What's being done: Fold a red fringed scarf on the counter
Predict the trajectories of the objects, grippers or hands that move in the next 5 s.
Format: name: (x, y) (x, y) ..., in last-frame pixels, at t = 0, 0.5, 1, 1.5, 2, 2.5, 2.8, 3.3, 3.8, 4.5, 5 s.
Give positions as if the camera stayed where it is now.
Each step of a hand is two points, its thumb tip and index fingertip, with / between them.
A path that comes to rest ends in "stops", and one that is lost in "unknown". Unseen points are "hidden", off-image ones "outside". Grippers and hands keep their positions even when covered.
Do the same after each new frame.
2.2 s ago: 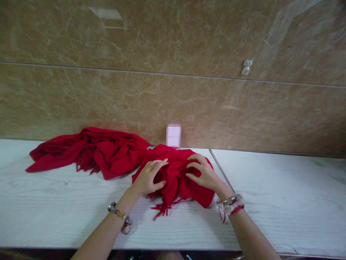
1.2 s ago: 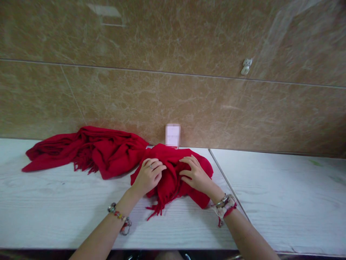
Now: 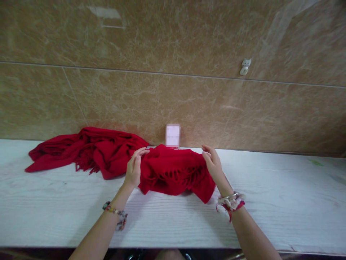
red fringed scarf: (174, 170) (173, 171) (169, 173) (168, 191) (171, 193) (145, 184) (118, 173) (132, 196) (134, 193) (124, 187) (120, 190)
left hand: (140, 156)/(146, 150) (141, 155)/(149, 150) (164, 178)/(162, 161) (155, 170)/(158, 162) (169, 174)/(165, 155) (131, 153)/(122, 135) (95, 137)/(93, 122) (150, 169)/(152, 157) (156, 154)/(158, 154) (172, 168)/(170, 171) (172, 176)/(173, 174)
right hand: (202, 154)/(200, 148) (184, 171)/(187, 155) (176, 174)/(175, 158) (190, 166)/(182, 162) (187, 169)/(187, 160) (203, 154)/(206, 148) (212, 150)/(215, 143) (187, 176)/(185, 164) (192, 174)/(188, 169) (195, 168)/(192, 158) (198, 166)/(191, 158)

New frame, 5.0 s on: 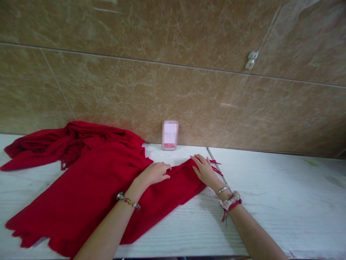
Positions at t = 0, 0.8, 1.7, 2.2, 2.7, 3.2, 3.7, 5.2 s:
red fringed scarf: (111, 191) (111, 192) (110, 190) (130, 195) (140, 176) (142, 198) (122, 199) (121, 187)
left hand: (168, 176)/(169, 173) (178, 167)/(177, 170) (159, 150)/(157, 151) (142, 151)/(145, 151) (136, 116)/(136, 117) (145, 148)/(147, 148) (169, 160)/(167, 153) (171, 164)/(167, 155)
right hand: (195, 166)/(189, 157) (189, 170)/(183, 170) (215, 156)/(213, 156) (233, 154)/(233, 153) unknown

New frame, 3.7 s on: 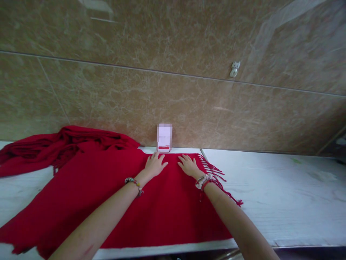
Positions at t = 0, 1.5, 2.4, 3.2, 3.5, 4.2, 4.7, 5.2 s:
red fringed scarf: (116, 202) (116, 190) (120, 189) (119, 190) stops
left hand: (164, 162)/(162, 155) (165, 166)/(162, 157) (172, 172)/(170, 161) (171, 172)/(170, 162) (171, 172)/(169, 162) (171, 172)/(169, 162) (174, 175)/(175, 164) (185, 190)/(187, 177)
right hand: (179, 162)/(179, 157) (177, 167)/(177, 159) (204, 179)/(196, 170) (218, 182)/(214, 184) (244, 182)/(239, 184) (234, 196)/(229, 196) (227, 215)/(227, 210) (231, 196)/(237, 196)

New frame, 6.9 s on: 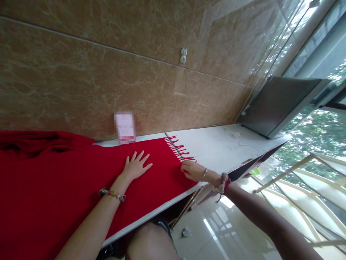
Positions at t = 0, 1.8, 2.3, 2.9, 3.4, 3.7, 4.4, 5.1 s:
red fringed scarf: (81, 196) (76, 197) (72, 201) (72, 204) (76, 201) (76, 201) (76, 201) (102, 197)
left hand: (151, 164)/(148, 155) (143, 157)/(137, 151) (141, 157)/(136, 150) (141, 157)/(136, 151) (143, 158)/(136, 150) (148, 156)/(141, 149) (157, 152)/(150, 146) (105, 148)/(107, 144)
right hand: (185, 172)/(182, 173) (177, 142)/(175, 141) (168, 143)/(168, 140) (178, 137)/(175, 138) (148, 148)/(147, 143) unknown

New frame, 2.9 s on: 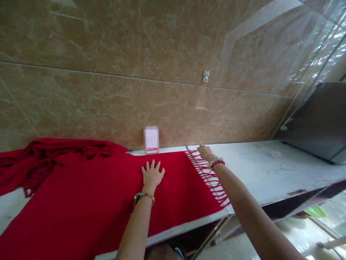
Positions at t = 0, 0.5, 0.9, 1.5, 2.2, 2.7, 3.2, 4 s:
red fringed scarf: (108, 202) (110, 200) (110, 200) (110, 200) (128, 201) (129, 201) (129, 195) (127, 201)
left hand: (163, 168)/(158, 161) (164, 169)/(158, 161) (168, 168)/(162, 160) (177, 165)/(171, 158) (134, 156)/(136, 153) (137, 164)/(140, 164) (126, 151)/(130, 151) (147, 166)/(143, 158)
right hand: (199, 152)/(196, 152) (169, 160)/(168, 154) unknown

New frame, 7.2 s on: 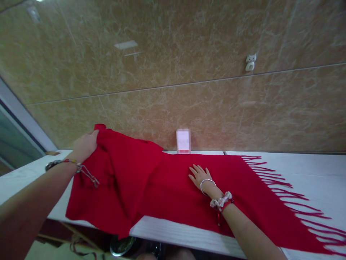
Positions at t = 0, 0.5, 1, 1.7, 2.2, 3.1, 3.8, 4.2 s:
red fringed scarf: (162, 188) (165, 191) (164, 191) (171, 193) stops
left hand: (99, 139)/(100, 133) (135, 179)/(132, 163) (107, 166)/(109, 166) (168, 169)/(166, 162) (166, 170)/(166, 163) (172, 176)/(175, 170) (172, 176)/(175, 166) (171, 175)/(174, 166)

